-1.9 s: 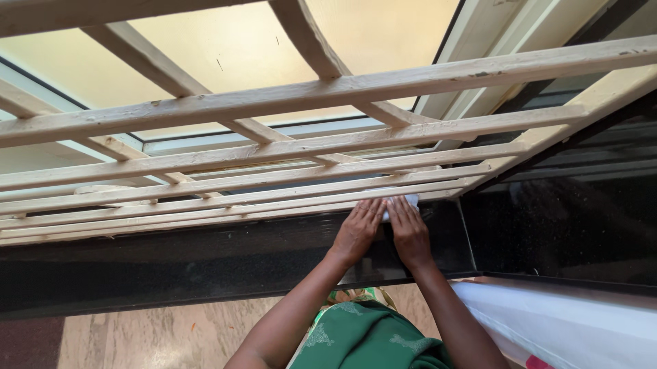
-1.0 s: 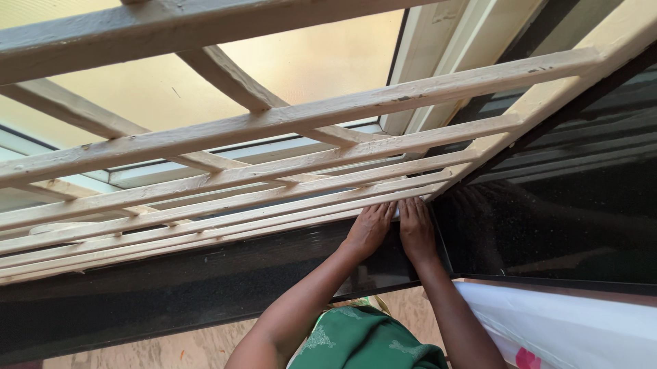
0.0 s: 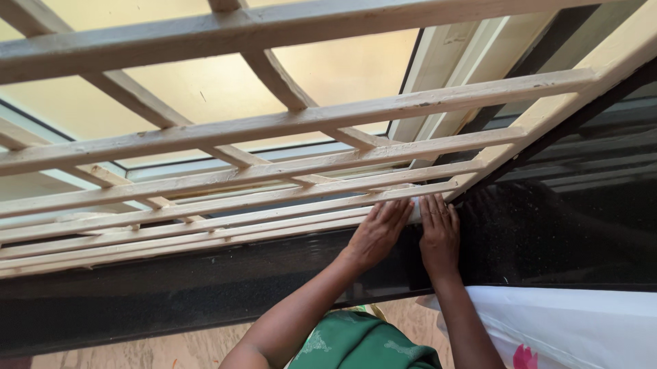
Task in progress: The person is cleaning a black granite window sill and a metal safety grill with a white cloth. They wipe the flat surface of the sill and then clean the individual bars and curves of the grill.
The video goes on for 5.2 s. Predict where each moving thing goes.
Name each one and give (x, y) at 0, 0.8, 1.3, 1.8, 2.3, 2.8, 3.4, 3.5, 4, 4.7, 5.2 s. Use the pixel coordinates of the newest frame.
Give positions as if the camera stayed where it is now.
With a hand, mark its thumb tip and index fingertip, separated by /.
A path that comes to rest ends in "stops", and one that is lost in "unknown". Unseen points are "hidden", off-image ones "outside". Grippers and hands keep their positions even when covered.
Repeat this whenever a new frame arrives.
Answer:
white cloth: (416, 211) (383, 209) (351, 217) (298, 231) (271, 237) (264, 225) (262, 236) (253, 243) (248, 217) (281, 209) (285, 202)
left hand: (396, 231)/(410, 204) (365, 228)/(375, 198) (337, 228)/(342, 206) (289, 245)/(293, 222) (263, 248)/(265, 227) (258, 240)/(257, 220) (253, 249)/(255, 239) (247, 259)/(249, 247) (233, 229)/(231, 211) (269, 225)/(272, 198) (267, 223)/(271, 199)
right hand: (430, 221)/(422, 197) (393, 216)/(386, 196) (362, 226)/(350, 207) (310, 240)/(298, 223) (284, 245)/(269, 230) (279, 237)/(263, 222) (279, 241)/(267, 230) (267, 259)/(261, 242) (263, 214)/(262, 209) (295, 211)/(278, 194) (306, 211)/(289, 198)

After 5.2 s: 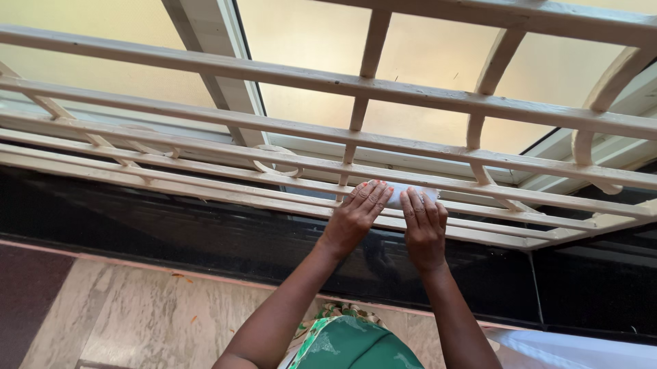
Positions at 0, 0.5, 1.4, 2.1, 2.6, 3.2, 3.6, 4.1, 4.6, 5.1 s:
white cloth: (398, 195) (392, 211) (455, 221) (497, 220) (529, 220) (545, 222) (581, 222) (570, 207) (503, 192) (458, 183)
left hand: (373, 208)/(390, 187) (374, 218)/(389, 196) (427, 228)/(447, 209) (471, 242)/(493, 225) (502, 231)/(529, 206) (510, 227)/(542, 208) (537, 235)/(571, 223) (528, 222)/(565, 206) (469, 208)/(497, 187) (433, 205)/(451, 186)
right hand: (414, 210)/(405, 192) (408, 221)/(398, 201) (470, 240)/(461, 215) (515, 241)/(507, 225) (536, 230)/(537, 207) (552, 249)/(551, 218) (587, 246)/(586, 228) (577, 227)/(584, 202) (510, 216)/(508, 190) (466, 205)/(461, 184)

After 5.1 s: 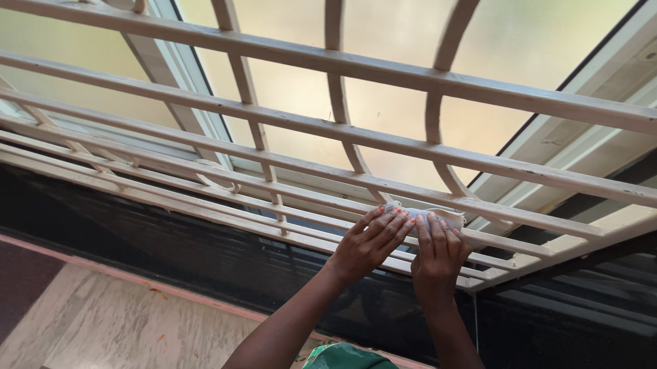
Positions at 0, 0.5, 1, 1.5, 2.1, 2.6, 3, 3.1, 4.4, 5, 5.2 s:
white cloth: (419, 217) (400, 213) (384, 211) (362, 207) (343, 199) (336, 196) (327, 197) (330, 197) (356, 180) (399, 201) (423, 209)
left hand: (396, 236)/(412, 219) (375, 231)/(390, 215) (362, 229)/(377, 211) (339, 223)/(354, 206) (321, 212)/(334, 196) (311, 209)/(325, 192) (306, 207)/(322, 194) (307, 209)/(323, 195) (328, 194)/(343, 176) (376, 211)/(391, 195) (396, 221)/(413, 202)
right hand: (426, 238)/(421, 218) (405, 235)/(399, 217) (392, 236)/(384, 214) (371, 228)/(363, 207) (348, 214)/(345, 199) (347, 213)/(335, 196) (332, 213)/(330, 197) (336, 215)/(333, 200) (358, 198)/(352, 178) (412, 222)/(402, 199) (435, 228)/(426, 204)

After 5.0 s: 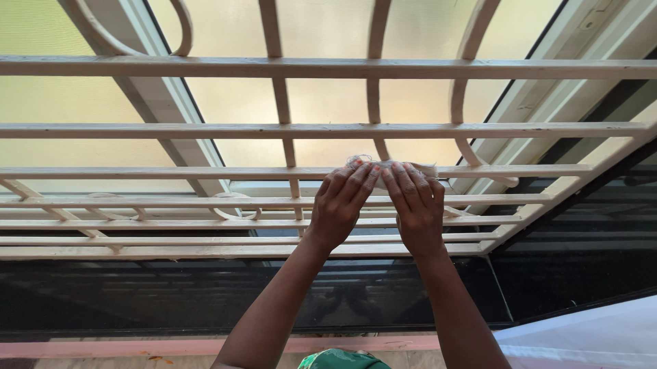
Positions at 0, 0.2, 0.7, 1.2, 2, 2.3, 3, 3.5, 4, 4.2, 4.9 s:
white cloth: (384, 171) (407, 173) (440, 173) (500, 167) (632, 139) (626, 137) (568, 170) outside outside outside outside
left hand: (367, 187)/(376, 168) (386, 191)/(396, 169) (418, 193)/(430, 170) (469, 190)/(492, 163) (580, 169)/(616, 151) (586, 162)/(621, 137) (550, 203)/(576, 193) outside outside outside outside
right hand: (400, 188)/(386, 169) (421, 187)/(408, 167) (446, 191)/(440, 171) (509, 180)/(503, 162) (652, 150)/(647, 145) (623, 149)/(642, 135) (576, 200)/(584, 188) outside outside outside outside

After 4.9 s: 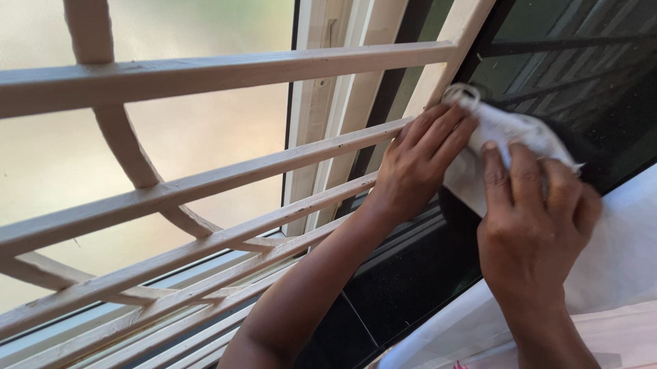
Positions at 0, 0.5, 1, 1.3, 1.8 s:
white cloth: (499, 146) (508, 133) (565, 141) (525, 228) (426, 300)
left hand: (453, 149)/(474, 117) (447, 134)/(474, 98) (513, 138)/(535, 109) (477, 212)/(506, 199) (404, 296)/(415, 287)
right hand: (501, 175)/(496, 152) (508, 151)/(505, 127) (618, 198)/(605, 160) (553, 260)/(539, 239) (443, 336)/(433, 318)

